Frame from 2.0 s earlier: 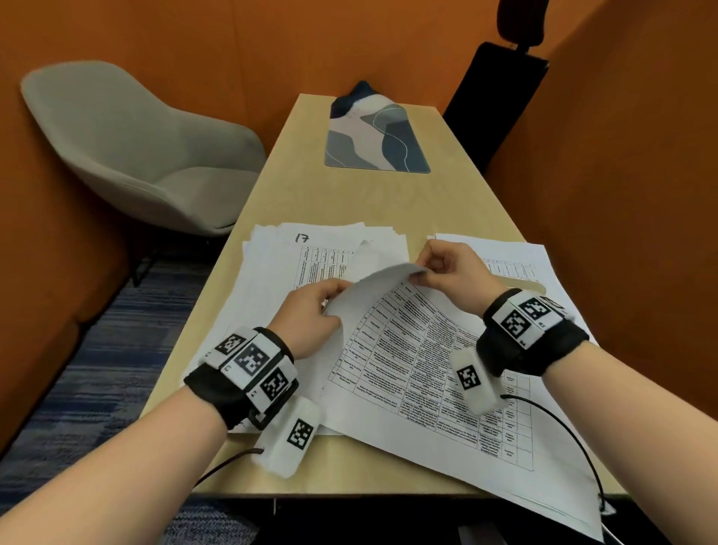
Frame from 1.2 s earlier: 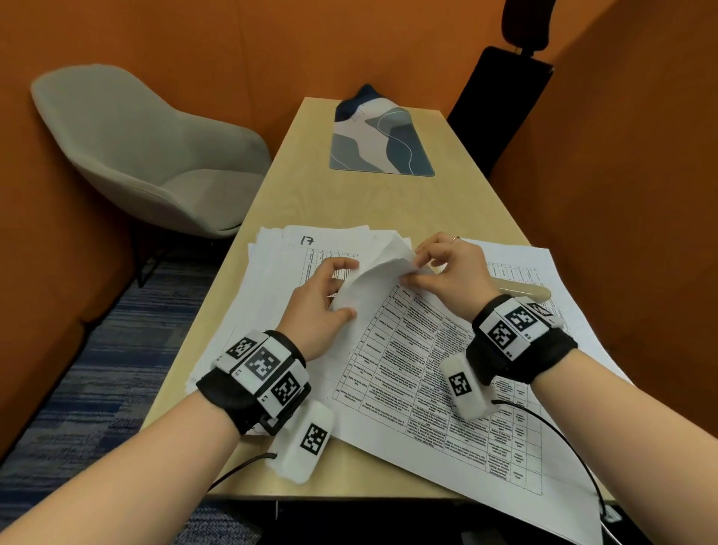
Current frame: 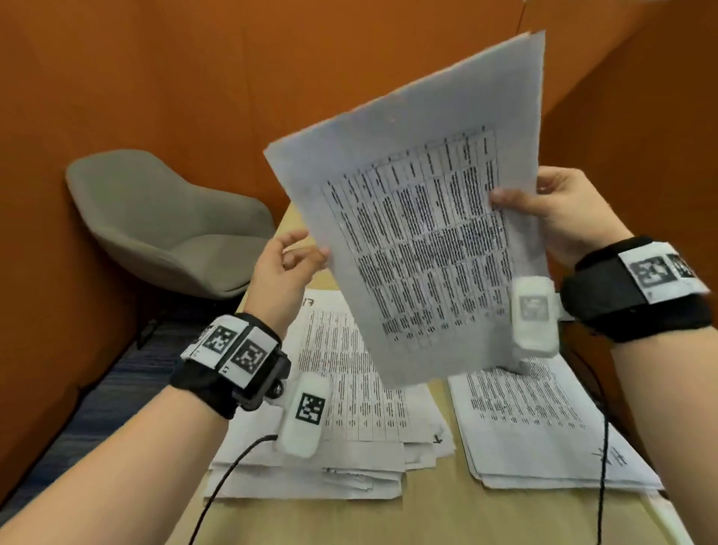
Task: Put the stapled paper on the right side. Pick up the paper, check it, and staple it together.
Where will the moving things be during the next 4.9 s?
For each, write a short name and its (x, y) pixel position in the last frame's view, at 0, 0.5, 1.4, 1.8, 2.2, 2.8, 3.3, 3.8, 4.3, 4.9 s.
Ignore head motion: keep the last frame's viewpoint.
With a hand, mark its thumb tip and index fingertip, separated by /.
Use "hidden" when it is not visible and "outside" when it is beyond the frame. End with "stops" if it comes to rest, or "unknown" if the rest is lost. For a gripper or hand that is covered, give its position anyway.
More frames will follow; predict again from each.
printed paper set with table, unnumbered: (421, 230) (378, 212) (354, 271) (351, 275) (368, 279) (370, 391) (365, 402) (361, 405) (355, 258) (344, 281)
left hand: (322, 245)/(311, 233) (304, 185)/(305, 171) (298, 191)/(279, 180) (308, 211)/(287, 190) (318, 197)/(311, 188) (334, 310)/(323, 309) (327, 322)/(325, 325) (330, 330)/(326, 325) (301, 184)/(292, 171) (307, 206)/(297, 189)
right hand: (490, 196)/(482, 187) (442, 191)/(429, 178) (414, 196)/(425, 136) (414, 197)/(429, 176) (442, 149)/(453, 118) (422, 285)/(416, 277) (420, 300)/(416, 286) (417, 289)/(415, 279) (424, 217)/(408, 204) (402, 196)/(417, 168)

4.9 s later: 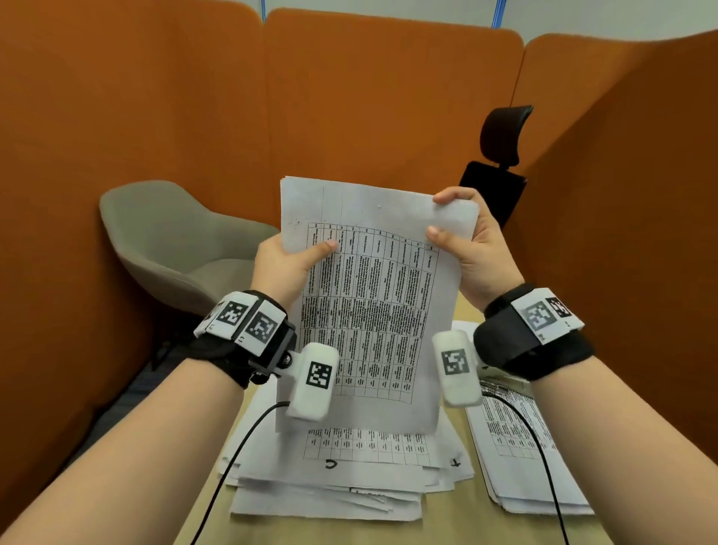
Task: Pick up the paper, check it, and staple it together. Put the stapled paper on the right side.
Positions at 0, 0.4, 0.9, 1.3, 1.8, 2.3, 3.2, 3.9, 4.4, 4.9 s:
printed paper set with table, unnumbered: (368, 306) (377, 296) (374, 299) (374, 289) (375, 396) (386, 403) (388, 400) (392, 378) (475, 338) (525, 395)
beige stapler: (505, 380) (505, 380) (505, 380) (505, 380) (505, 380) (473, 329) (446, 294) (490, 321) (568, 358) (574, 378)
left hand: (334, 237)/(326, 223) (334, 235)/(331, 225) (332, 247)/(326, 232) (335, 258)/(330, 249) (334, 338)/(326, 339) (348, 348)/(347, 351) (356, 347)/(358, 353) (350, 323)/(351, 328) (426, 319)/(418, 309) (476, 386)/(474, 384)
right hand: (421, 230)/(436, 206) (444, 196)/(456, 166) (422, 257)/(421, 246) (412, 274)/(411, 261) (461, 338)/(463, 327) (489, 336)/(497, 322) (466, 242)/(460, 258) (511, 252)/(493, 265) (529, 301)/(525, 314) (552, 360)/(567, 370)

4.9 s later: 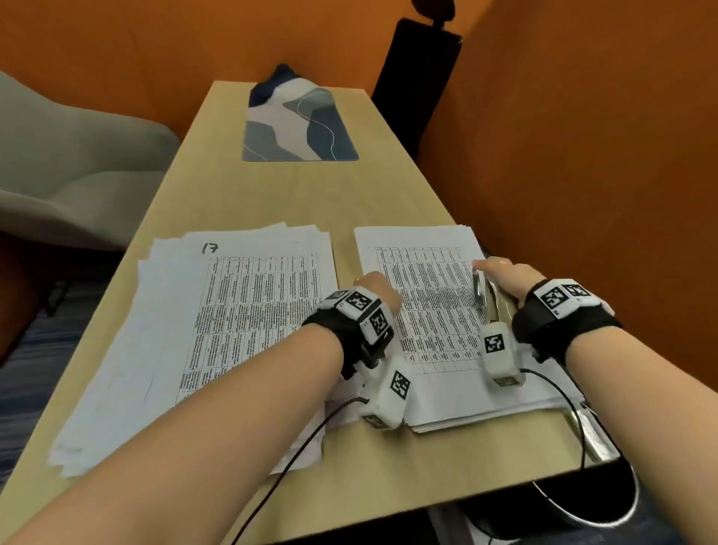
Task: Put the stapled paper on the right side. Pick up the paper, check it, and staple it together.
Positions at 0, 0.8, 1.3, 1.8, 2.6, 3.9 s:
printed paper set marked 17: (256, 315) (256, 315) (260, 319) (257, 314) (340, 411) (289, 463)
beige stapler: (489, 294) hidden hidden hidden hidden (266, 312)
left hand: (392, 298)/(388, 298) (236, 268)/(228, 263) (279, 259)/(273, 247) (273, 223)/(258, 201) (259, 287)/(251, 287) (254, 306)/(253, 313)
right hand: (474, 260)/(489, 268) (354, 265)/(364, 259) (316, 248)/(315, 243) (317, 228)/(311, 225) (379, 306)/(395, 300) (256, 322)/(286, 298)

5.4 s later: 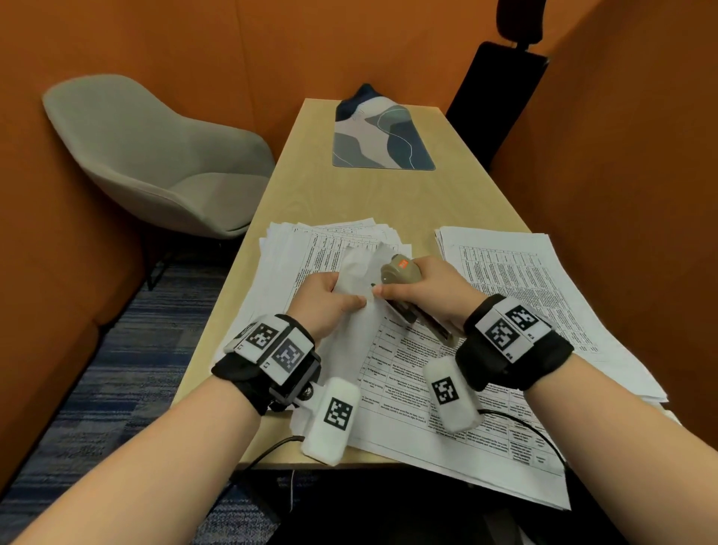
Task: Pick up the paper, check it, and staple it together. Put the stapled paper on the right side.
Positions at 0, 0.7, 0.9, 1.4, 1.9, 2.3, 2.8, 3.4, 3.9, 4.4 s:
printed paper set marked 17: (421, 388) (441, 369) (429, 366) (445, 369) (454, 372) (447, 372) (440, 374) (430, 367) (426, 372) (425, 372)
beige stapler: (409, 290) outside outside outside (479, 286) (511, 283) stops
left hand: (365, 299)/(367, 289) (359, 300)/(367, 297) (350, 303)/(342, 298) (370, 302)/(374, 301) (364, 291)/(368, 289) (353, 288)/(343, 235) (353, 287)/(343, 241) (349, 279)/(363, 287) (342, 278)/(342, 265) (349, 271)/(356, 291)
right hand: (371, 288)/(387, 292) outside outside outside (480, 285)/(467, 275) (400, 285)/(397, 253) (396, 278)/(389, 246) (387, 269)/(396, 266) (391, 274)/(394, 268) (379, 268)/(387, 258)

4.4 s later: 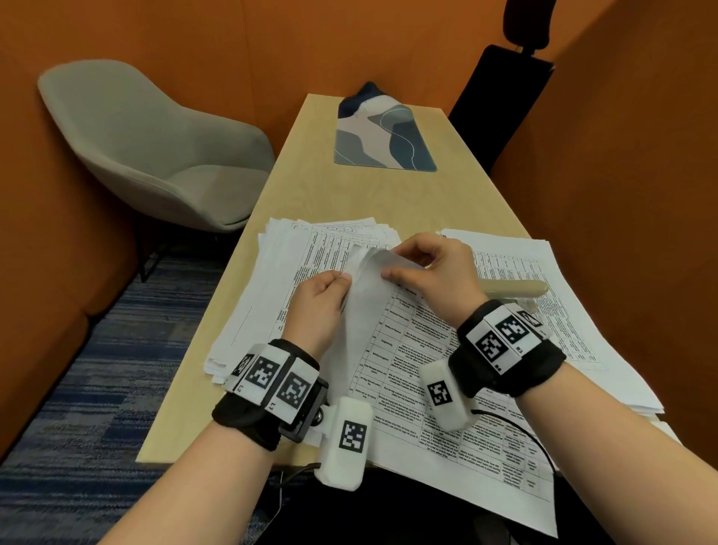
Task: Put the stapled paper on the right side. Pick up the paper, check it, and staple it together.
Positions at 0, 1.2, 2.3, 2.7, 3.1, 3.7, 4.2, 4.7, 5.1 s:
printed paper set marked 17: (424, 376) (443, 255) (377, 217) (370, 227) (384, 344) (388, 357) (399, 363) (405, 365) (407, 361)
beige stapler: (512, 289) (512, 289) (512, 289) (512, 289) (512, 289) (495, 240) (498, 200) (508, 203) (577, 191)
left hand: (351, 272)/(357, 292) (333, 222)/(293, 197) (316, 132)/(300, 115) (313, 144)/(312, 130) (344, 250)/(340, 255) (346, 267)/(342, 270) (350, 267)/(351, 277) (361, 268)/(359, 281) (355, 264)/(356, 275)
right hand: (381, 270)/(389, 260) (474, 211)/(476, 179) (447, 120)/(454, 108) (469, 88)/(461, 67) (468, 229)/(465, 216) (492, 254)/(506, 245) (460, 202)/(473, 187) (486, 174)/(482, 190) (571, 152)/(558, 161)

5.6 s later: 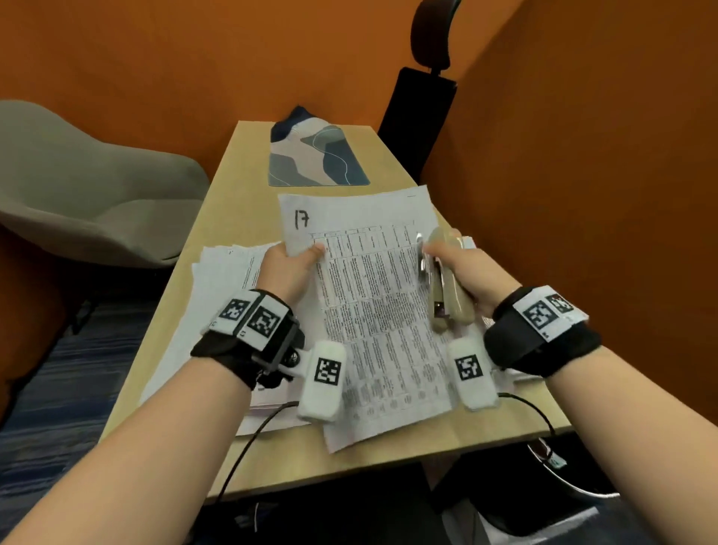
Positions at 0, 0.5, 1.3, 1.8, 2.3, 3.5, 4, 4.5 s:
printed paper set marked 17: (376, 309) (448, 297) (437, 288) stops
printed paper set marked 5: (247, 275) (247, 275) (247, 275) (285, 317) (299, 302) (355, 350) (340, 360) (339, 376)
beige stapler: (444, 281) (491, 269) (468, 279) (455, 285) hidden (437, 281) (337, 286) (312, 322)
left hand: (322, 243)/(320, 242) (404, 310)/(397, 304) (317, 260)/(323, 264) (285, 275)/(282, 256) (285, 256)/(276, 248) (296, 306)/(292, 310) (292, 316)/(294, 324) (284, 333)/(289, 337)
right hand: (418, 247)/(418, 262) (472, 257)/(495, 268) (387, 262)/(391, 256) (338, 263)/(346, 250) (335, 236)/(336, 235) (443, 289)/(447, 284) (311, 307)/(328, 284) (294, 348)/(308, 329)

